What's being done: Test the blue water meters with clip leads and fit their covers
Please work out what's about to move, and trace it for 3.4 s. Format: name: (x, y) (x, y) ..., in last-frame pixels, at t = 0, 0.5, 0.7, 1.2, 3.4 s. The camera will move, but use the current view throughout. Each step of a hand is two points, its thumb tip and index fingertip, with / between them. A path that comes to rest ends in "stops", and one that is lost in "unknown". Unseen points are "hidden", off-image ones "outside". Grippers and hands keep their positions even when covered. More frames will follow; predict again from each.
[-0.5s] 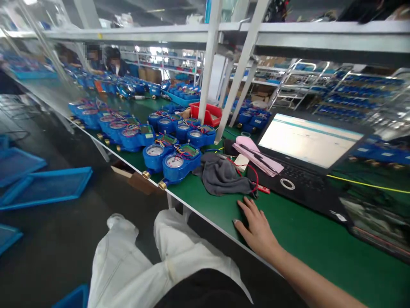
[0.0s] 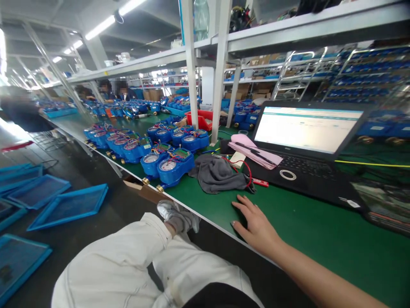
right hand: (236, 221)/(232, 204) (230, 237)/(225, 204) (231, 234)/(226, 205) (231, 234)/(226, 203) (220, 218)/(217, 199)

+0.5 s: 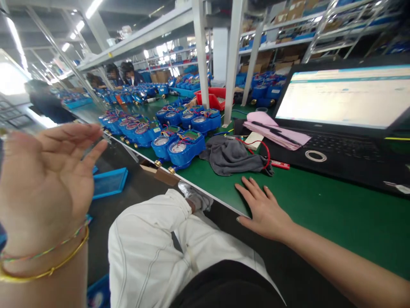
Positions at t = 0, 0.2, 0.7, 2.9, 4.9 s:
right hand: (239, 217)/(235, 186) (240, 214)/(236, 186) (241, 214)/(236, 185) (230, 198)/(227, 181) (216, 140)/(222, 145)

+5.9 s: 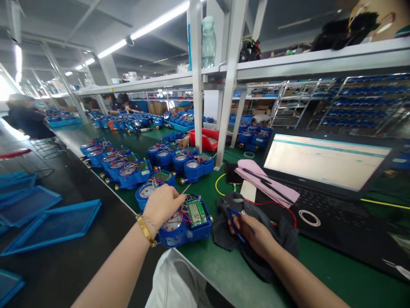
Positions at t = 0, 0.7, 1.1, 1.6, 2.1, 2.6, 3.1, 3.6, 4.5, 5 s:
blue-handled cutting pliers: (234, 222) (220, 228) (204, 221) (198, 221) (193, 207) (174, 202) (166, 193) (163, 193) (159, 194) (208, 154)
left hand: (184, 196)/(176, 206) (185, 199)/(184, 204) (181, 202)/(179, 207) (177, 206)/(177, 212) (152, 185)/(149, 190) (156, 184)/(153, 187) (157, 182)/(155, 186) (152, 187)/(149, 190) (148, 187)/(146, 190) (161, 162)/(160, 162)
right hand: (240, 211)/(239, 229) (220, 208)/(227, 227) (201, 207)/(211, 219) (196, 210)/(207, 220) (195, 197)/(207, 213) (172, 196)/(180, 202) (168, 197)/(175, 201) (163, 196)/(171, 202) (158, 193)/(159, 196) (200, 153)/(202, 158)

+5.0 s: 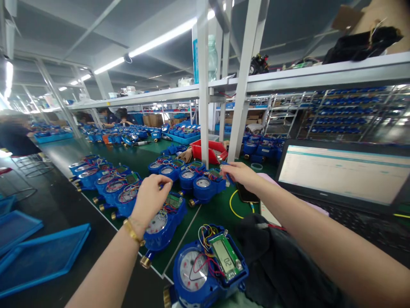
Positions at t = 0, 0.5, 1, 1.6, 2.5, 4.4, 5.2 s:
blue-handled cutting pliers: (225, 171) hidden hidden (224, 185) (224, 186) (198, 180) (169, 185)
left hand: (171, 182)/(171, 183) (207, 171)/(204, 171) (210, 169)/(207, 169) (208, 167)/(205, 169) (192, 162)/(189, 163) unknown
right hand: (216, 170)/(219, 176) (217, 177)/(224, 174) (218, 178)/(224, 175) (221, 171)/(222, 186) (218, 175)/(225, 186) (195, 171)/(194, 178) (169, 174)/(174, 183)

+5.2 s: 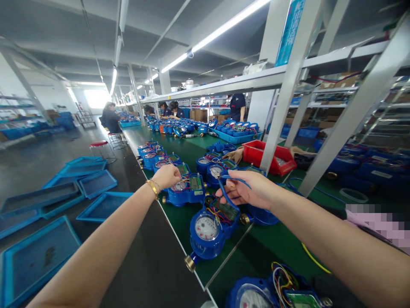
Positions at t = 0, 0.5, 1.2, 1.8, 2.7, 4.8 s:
blue-handled cutting pliers: (227, 187) (193, 187) (196, 183) (240, 158) (224, 162) hidden
left hand: (183, 177)/(178, 179) (179, 176)/(176, 177) (177, 175)/(175, 177) (218, 156)/(215, 154) (219, 154)/(216, 153) unknown
right hand: (227, 173)/(235, 187) (191, 176)/(195, 187) (187, 173)/(193, 182) (237, 148)/(240, 158) (219, 156)/(218, 165) unknown

